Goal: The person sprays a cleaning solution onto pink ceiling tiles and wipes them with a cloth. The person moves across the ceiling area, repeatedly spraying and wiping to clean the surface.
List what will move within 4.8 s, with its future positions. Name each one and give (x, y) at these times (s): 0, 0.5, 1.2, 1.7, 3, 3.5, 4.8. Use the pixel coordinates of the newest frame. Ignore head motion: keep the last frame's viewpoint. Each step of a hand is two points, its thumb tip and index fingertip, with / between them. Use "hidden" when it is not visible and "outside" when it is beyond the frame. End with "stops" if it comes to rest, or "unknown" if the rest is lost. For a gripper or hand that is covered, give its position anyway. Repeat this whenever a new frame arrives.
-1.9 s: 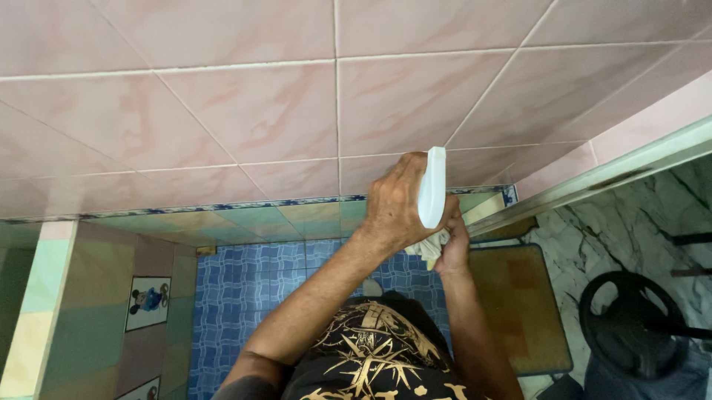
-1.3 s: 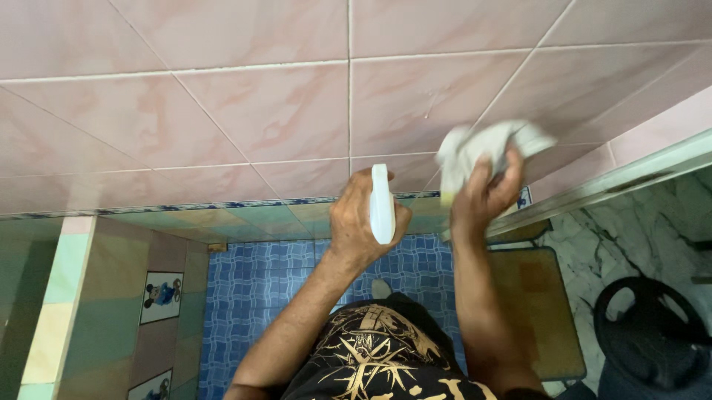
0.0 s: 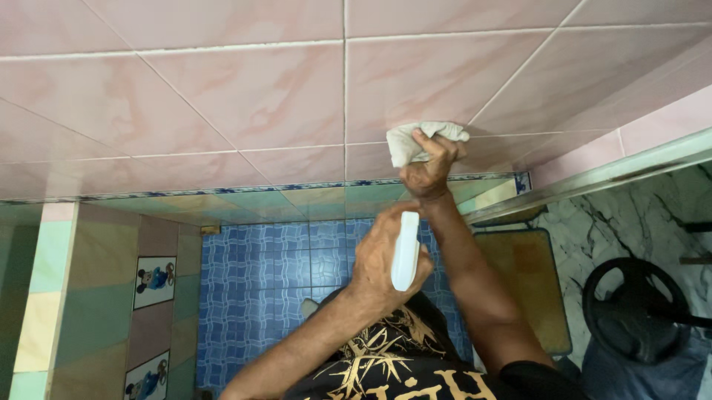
white spray bottle: (405, 252) (394, 249) (378, 248) (369, 254) (371, 256) (372, 256) (368, 247)
white cloth with yellow tip: (418, 140) (426, 88) (396, 77) (390, 114) (388, 96) (371, 134) (389, 93)
left hand: (419, 248)/(412, 217) (406, 243)/(401, 216) (388, 244)/(379, 216) (382, 248)/(371, 220) (382, 252)/(372, 223) (385, 254)/(375, 221) (378, 244)/(364, 213)
right hand: (401, 155)/(418, 134) (409, 108)/(415, 91) (381, 91)/(379, 91) (380, 119)/(379, 109) (368, 97)/(366, 98) (366, 136)/(371, 135) (369, 91)/(370, 101)

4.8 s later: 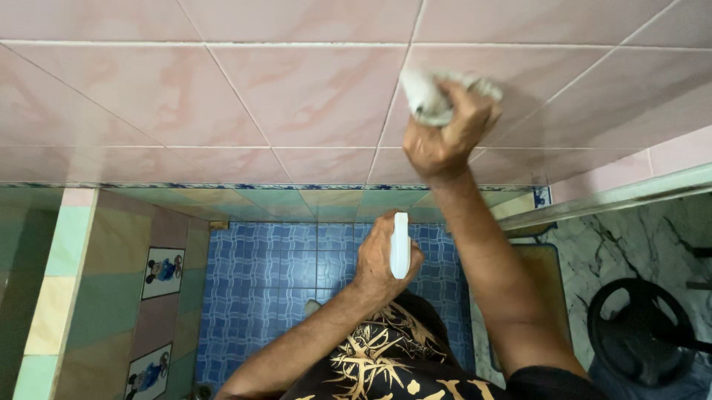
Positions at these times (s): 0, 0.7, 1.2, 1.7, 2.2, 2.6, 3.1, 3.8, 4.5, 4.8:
white spray bottle: (400, 247) (394, 226) (387, 221) (398, 227) (402, 231) (411, 235) (409, 235) (418, 237) stops
white cloth with yellow tip: (438, 94) (444, 89) (405, 159) (490, 64) (452, 144) (511, 84) (467, 145) (495, 124) (560, 90) (486, 156)
left hand: (410, 244)/(399, 212) (404, 221)/(398, 201) (397, 217)/(388, 192) (410, 221)/(403, 198) (412, 226)/(406, 201) (421, 232)/(415, 206) (421, 230)/(414, 205) (427, 234)/(424, 206) stops
right hand: (417, 92)/(418, 101) (425, 93)/(418, 91) (398, 163)/(404, 160) (468, 69)/(456, 63) (441, 140)/(443, 141) (487, 87)/(491, 74) (453, 144)/(453, 137) (490, 126)/(518, 111) (560, 89)/(605, 61) (486, 153)/(505, 137)

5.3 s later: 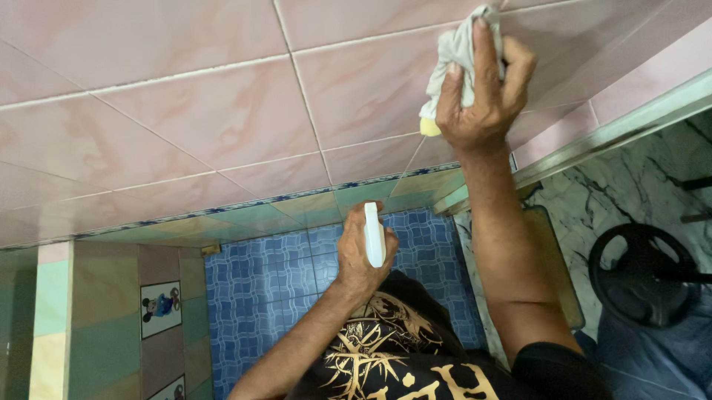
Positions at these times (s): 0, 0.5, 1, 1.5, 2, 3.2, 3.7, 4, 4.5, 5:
white spray bottle: (374, 236) (372, 237) (372, 237) (352, 238) (361, 244) (355, 242) (358, 238) (359, 235) stops
white cloth with yellow tip: (459, 66) (423, 148) (433, 87) (393, 78) (416, 68) (329, 154) (392, 152) (433, 117) (433, 98) (427, 102)
left hand: (390, 229)/(381, 204) (383, 230)/(374, 205) (384, 230)/(374, 205) (364, 231)/(353, 208) (371, 237)/(363, 214) (365, 237)/(354, 212) (368, 233)/(360, 207) (371, 226)/(359, 202) (379, 221)/(368, 199) (375, 226)/(365, 203)
right hand: (460, 64)/(480, 31) (426, 143)/(435, 125) (435, 81)/(455, 50) (396, 72)/(416, 37) (427, 57)/(439, 25) (328, 163)/(325, 147) (400, 149)/(408, 132) (442, 114)/(457, 94) (422, 96)/(443, 79) (425, 95)/(431, 85)

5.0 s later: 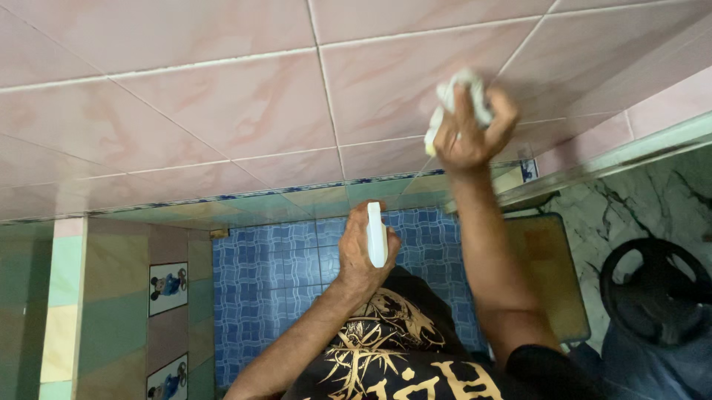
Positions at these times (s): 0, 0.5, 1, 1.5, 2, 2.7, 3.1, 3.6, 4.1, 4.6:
white spray bottle: (377, 234) (372, 234) (373, 237) (338, 251) (304, 271) (242, 277) (230, 238) (203, 268) (184, 271) (188, 272)
white cloth with yellow tip: (455, 106) (422, 129) (432, 54) (377, 144) (363, 79) (345, 232) (343, 205) (202, 91) (185, 121) (202, 168)
left hand: (389, 229)/(381, 205) (383, 227)/(373, 203) (383, 232)/(373, 208) (349, 243)/(332, 220) (317, 264)/(300, 240) (261, 270)/(236, 249) (246, 232)/(224, 213) (219, 256)/(196, 239) (206, 258)/(171, 239) (207, 262)/(175, 241)
right hand: (453, 97)/(461, 88) (412, 125)/(412, 122) (413, 60)/(410, 53) (370, 147)/(363, 145) (354, 61)/(349, 55) (344, 229)/(354, 210) (347, 201)/(360, 181) (208, 82)/(171, 71) (181, 126)/(166, 118) (203, 168)/(185, 166)

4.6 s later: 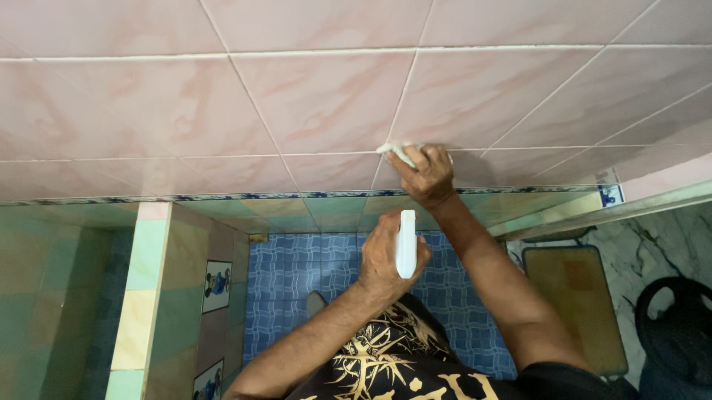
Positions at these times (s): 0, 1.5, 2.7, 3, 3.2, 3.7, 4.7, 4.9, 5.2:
white spray bottle: (406, 244) (424, 243) (455, 247) (441, 249) (439, 245) (451, 244) (439, 226) stops
white cloth with yellow tip: (400, 153) (466, 81) (590, 85) (543, 86) (446, 83) (571, 85) (582, 71) (511, 128) (480, 157)
left hand: (417, 238)/(406, 212) (436, 237)/(427, 212) (465, 242)/(468, 224) (455, 242)/(447, 218) (449, 238)/(446, 216) (462, 237)/(460, 215) (453, 221)/(446, 199) stops
right hand: (399, 154)/(388, 150) (461, 73)/(465, 61) (589, 66)/(610, 52) (550, 80)/(569, 59) (446, 89)/(444, 75) (569, 70)/(595, 56) (577, 75)/(619, 46) (511, 128)/(537, 109) (481, 157)/(494, 141)

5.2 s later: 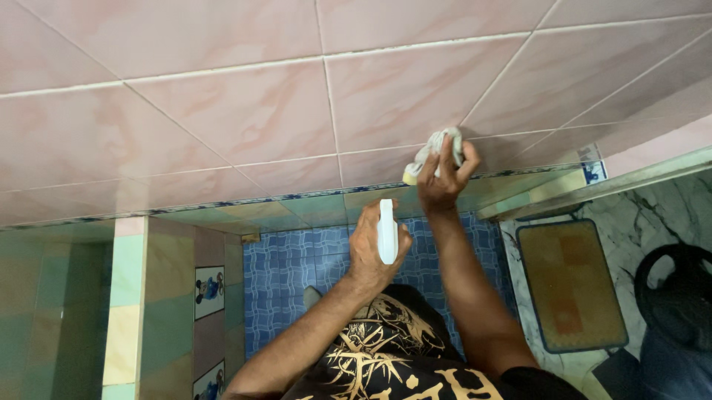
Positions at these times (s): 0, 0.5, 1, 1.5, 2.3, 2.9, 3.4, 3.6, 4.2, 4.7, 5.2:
white spray bottle: (387, 232) (384, 234) (383, 240) (383, 240) (386, 246) (376, 248) (360, 238) (351, 235) (360, 238) (364, 239) (367, 242)
white cloth with yellow tip: (434, 153) (469, 91) (442, 130) (435, 101) (427, 63) (389, 138) (374, 118) (361, 159) (367, 84) (371, 154) (451, 148)
left hand: (401, 225)/(390, 202) (398, 227)/(389, 203) (401, 232)/(388, 211) (398, 232)/(386, 212) (403, 237)/(391, 219) (391, 241)/(377, 217) (376, 229)/(361, 213) (367, 228)/(352, 208) (376, 229)/(361, 209) (381, 232)/(368, 211) (385, 229)/(371, 212)
right hand: (437, 152)/(446, 136) (471, 85)/(486, 67) (441, 131)/(442, 119) (410, 103)/(424, 90) (426, 59)/(414, 53) (386, 146)/(381, 137) (375, 124)/(366, 117) (366, 159)/(352, 155) (371, 82)/(354, 72) (370, 155)/(366, 149) (446, 146)/(448, 140)

